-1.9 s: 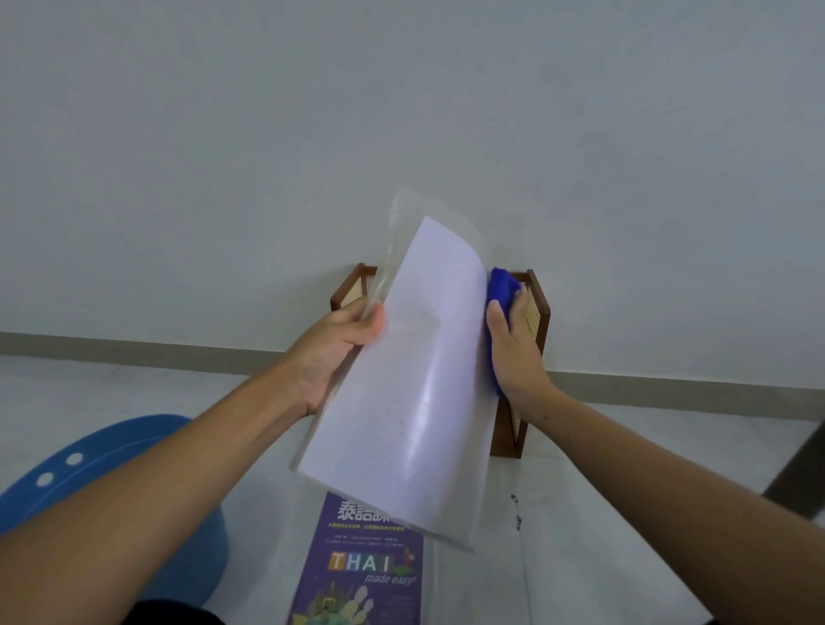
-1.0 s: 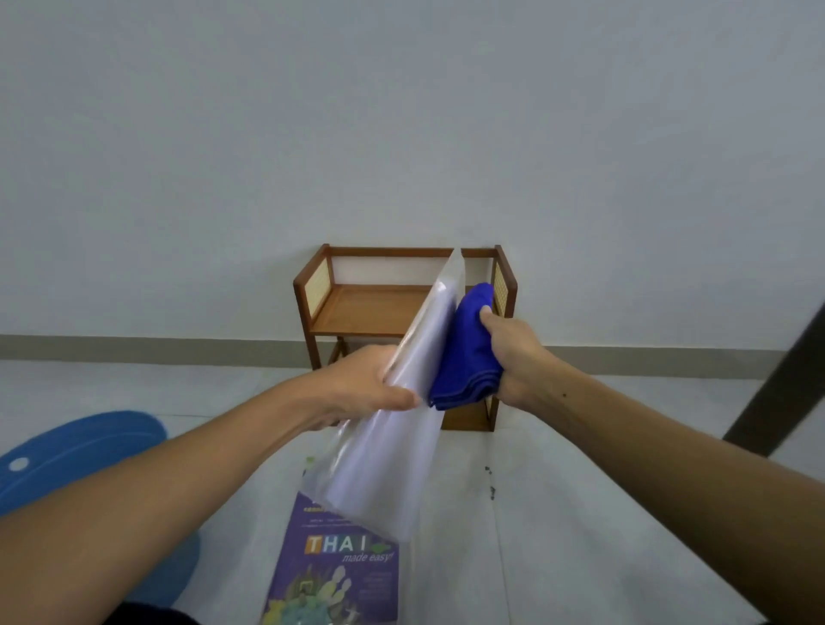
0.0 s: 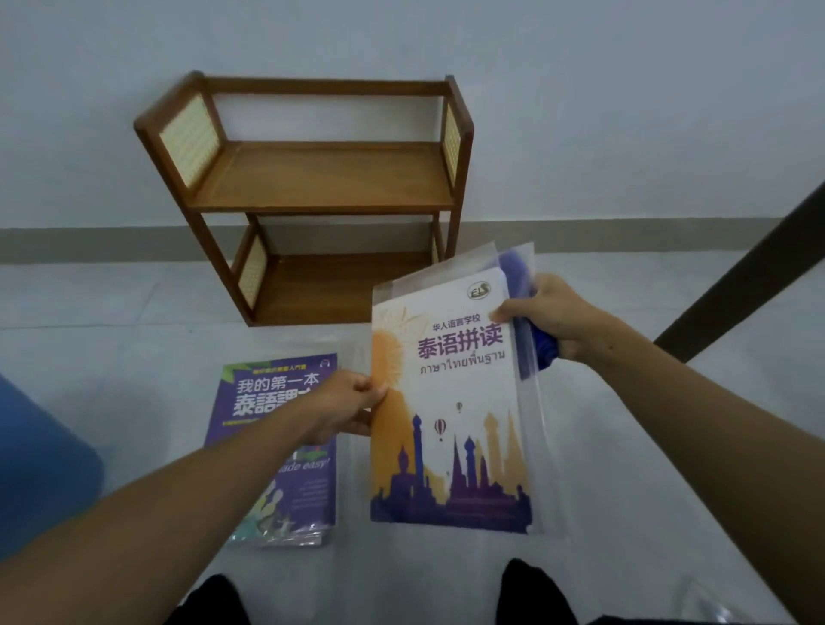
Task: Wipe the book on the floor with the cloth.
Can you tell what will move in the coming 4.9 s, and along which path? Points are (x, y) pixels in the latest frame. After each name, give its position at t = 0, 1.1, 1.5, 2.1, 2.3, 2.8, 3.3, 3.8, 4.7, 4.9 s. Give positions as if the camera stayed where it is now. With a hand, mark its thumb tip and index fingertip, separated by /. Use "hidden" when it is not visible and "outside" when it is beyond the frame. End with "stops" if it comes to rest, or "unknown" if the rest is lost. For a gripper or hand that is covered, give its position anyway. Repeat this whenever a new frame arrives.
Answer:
blue cloth: (535, 332) (502, 367) (481, 350) (335, 379) (284, 396) (292, 386) (323, 370) (260, 396) (260, 484) (278, 456)
white and orange book in plastic sleeve: (451, 399) (442, 432) (434, 429) stops
left hand: (388, 390)/(389, 396) (393, 416)/(381, 423) (373, 378)/(372, 374) (226, 408)/(227, 400) (211, 442)/(200, 409) (221, 480)/(208, 417) (223, 480)/(209, 417) (225, 479)/(211, 420) (216, 537)/(207, 442) (219, 537)/(206, 442)
right hand: (491, 318)/(496, 303) (481, 364)/(494, 360) (482, 338)/(490, 329) (326, 364)/(326, 348) (270, 422)/(278, 384) (263, 399)/(270, 367) (298, 376)/(302, 348) (254, 404)/(232, 386) (245, 532)/(215, 512) (263, 491)/(233, 469)

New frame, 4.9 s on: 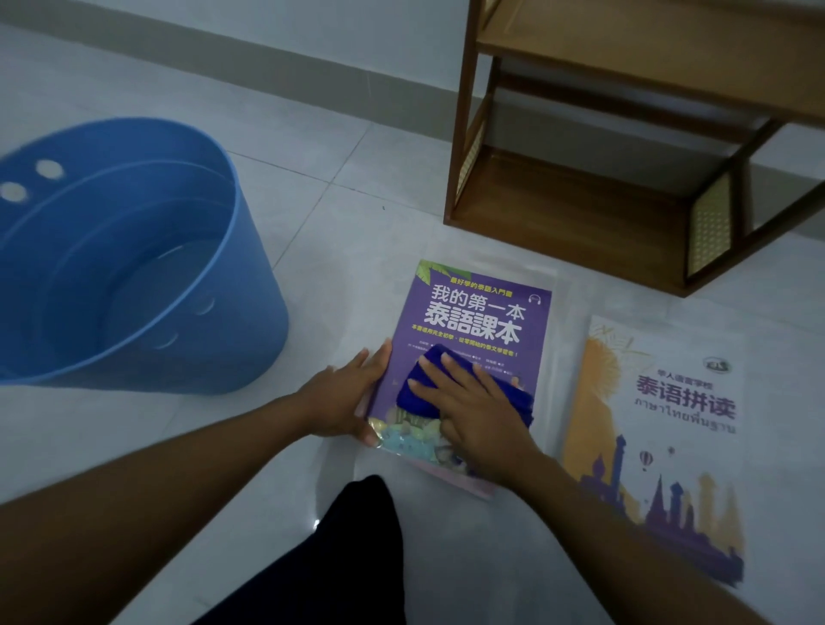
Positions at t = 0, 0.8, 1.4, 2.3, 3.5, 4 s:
blue cloth: (464, 387) (521, 308) (524, 297) (524, 363) outside hidden
purple Thai textbook: (462, 365) (462, 365) (462, 365) (473, 361) outside outside
left hand: (387, 440)/(391, 338) (385, 439)/(390, 335) (408, 365)/(384, 331) (438, 362)/(421, 345) unknown
right hand: (442, 418)/(413, 379) (494, 313)/(493, 275) (503, 347)/(526, 286) (539, 339)/(526, 316) unknown

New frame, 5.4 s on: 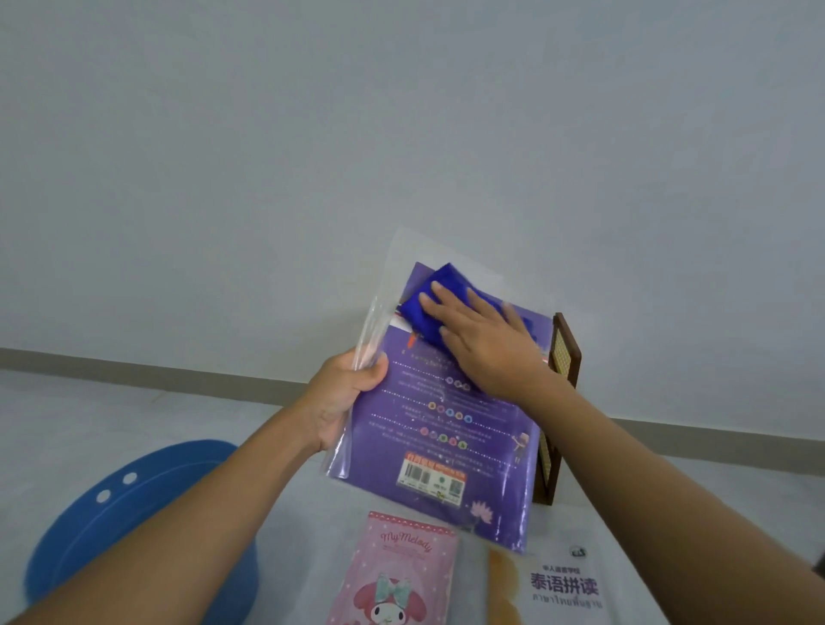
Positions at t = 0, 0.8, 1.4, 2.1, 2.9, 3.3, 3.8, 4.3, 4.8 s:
blue cloth: (451, 309) (512, 291) (465, 317) (431, 374) (459, 344) (416, 362) (463, 280) (540, 306) (490, 364)
purple Thai textbook: (445, 399) (444, 380) (426, 344) (397, 338) (403, 334) (421, 349) (433, 378) (441, 377) (432, 384)
left hand: (393, 358)/(403, 357) (384, 341)/(395, 348) (364, 325)/(375, 330) (337, 323)/(346, 324) (345, 318)/(359, 317) (365, 327)/(382, 324) (387, 335)/(398, 340) (402, 334)/(414, 337) (435, 368)/(426, 352)
right hand: (444, 323)/(427, 289) (492, 307)/(496, 271) (457, 348)/(448, 306) (424, 411)/(413, 362) (434, 370)/(437, 320) (398, 407)/(365, 365) (446, 306)/(427, 270) (539, 325)/(545, 308) (506, 343)/(501, 334)

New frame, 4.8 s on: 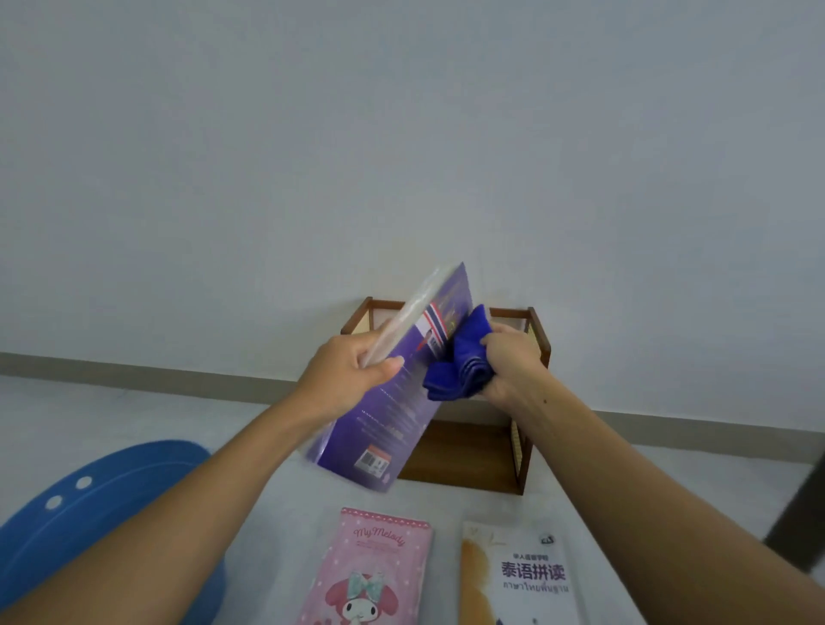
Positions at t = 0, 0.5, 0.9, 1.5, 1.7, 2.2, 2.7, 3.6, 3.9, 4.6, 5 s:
blue cloth: (462, 358) (474, 366) (520, 400) (614, 464) (617, 513) (595, 567) (592, 577) (437, 511) (415, 523) (377, 541) (370, 536)
purple Thai textbook: (400, 380) (462, 346) (477, 408) (528, 491) (544, 539) (531, 593) (529, 607) (517, 604) stops
left hand: (404, 363)/(396, 346) (448, 375)/(448, 350) (467, 405)/(463, 379) (472, 492)/(465, 494) (491, 540)/(473, 546) (487, 599)/(466, 599) (487, 610)/(462, 613) (368, 505)/(364, 495) (324, 564)/(324, 527) outside/(315, 571) outside/(319, 567)
right hand: (477, 337)/(473, 328) (455, 298)/(475, 312) (508, 352)/(514, 343) (565, 417)/(576, 417) (568, 464)/(581, 463) (555, 521)/(568, 514) (562, 538)/(579, 529) (444, 486)/(441, 489) (410, 506)/(414, 495) (357, 545)/(365, 515) (360, 544)/(350, 513)

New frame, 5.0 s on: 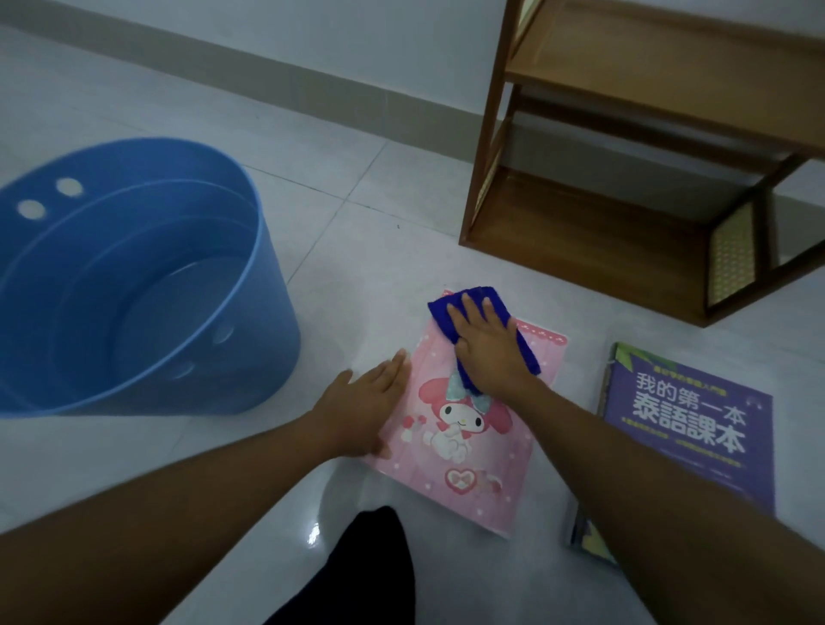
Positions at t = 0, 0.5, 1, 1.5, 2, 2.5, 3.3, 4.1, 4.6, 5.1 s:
blue cloth: (480, 332) (530, 358) (494, 408) (461, 421) (431, 433) (465, 338) (550, 332) (569, 392) (775, 220) hidden
pink My Melody notebook: (464, 412) (464, 412) (464, 412) (464, 412) (464, 412) (464, 412) (464, 412) (469, 403) (658, 223) outside
left hand: (394, 447)/(413, 356) (392, 448)/(416, 358) (391, 444)/(418, 355) (393, 445)/(417, 357) (375, 447)/(408, 361) (376, 449)/(411, 358) (398, 392)/(394, 347) (452, 391)/(445, 359) (686, 240)/(659, 233) unknown
right hand: (465, 338)/(455, 299) (509, 397)/(507, 330) (478, 474)/(455, 415) (441, 461)/(411, 424) (420, 479)/(386, 450) (452, 341)/(436, 311) (558, 369)/(561, 308) (584, 370)/(576, 336) outside/(804, 141) unknown

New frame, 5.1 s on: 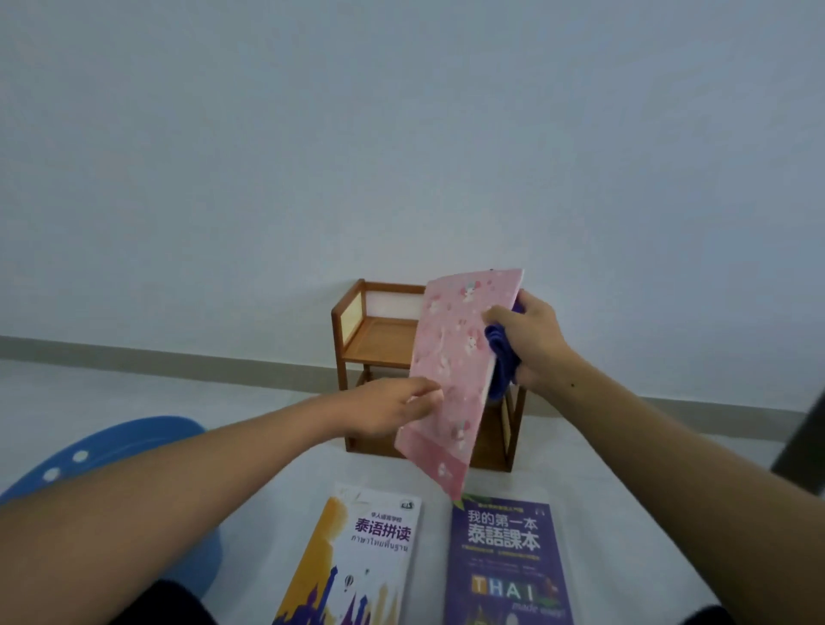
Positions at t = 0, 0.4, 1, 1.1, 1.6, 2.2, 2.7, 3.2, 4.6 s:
blue cloth: (501, 357) (526, 338) (516, 263) (494, 276) (491, 271) (462, 294) (411, 331) (412, 342) (456, 379)
pink My Melody notebook: (458, 374) (438, 371) (450, 365) (458, 368) (439, 345) (433, 332) (396, 278) (382, 255) (427, 359)
left hand: (444, 390)/(443, 374) (391, 306)/(389, 312) (417, 295)/(417, 268) (421, 288)/(428, 266) (382, 268)/(399, 261) (367, 259)/(384, 250) (339, 259)/(344, 257) (328, 274)/(330, 250) (410, 296)/(426, 318)
right hand: (485, 312)/(489, 295) (493, 296)/(492, 280) (508, 277)/(510, 250) (473, 279)/(472, 251) (470, 279)/(466, 243) (453, 311)/(442, 266) (403, 376)/(383, 321) (384, 391)/(390, 324) (447, 348)/(430, 329)

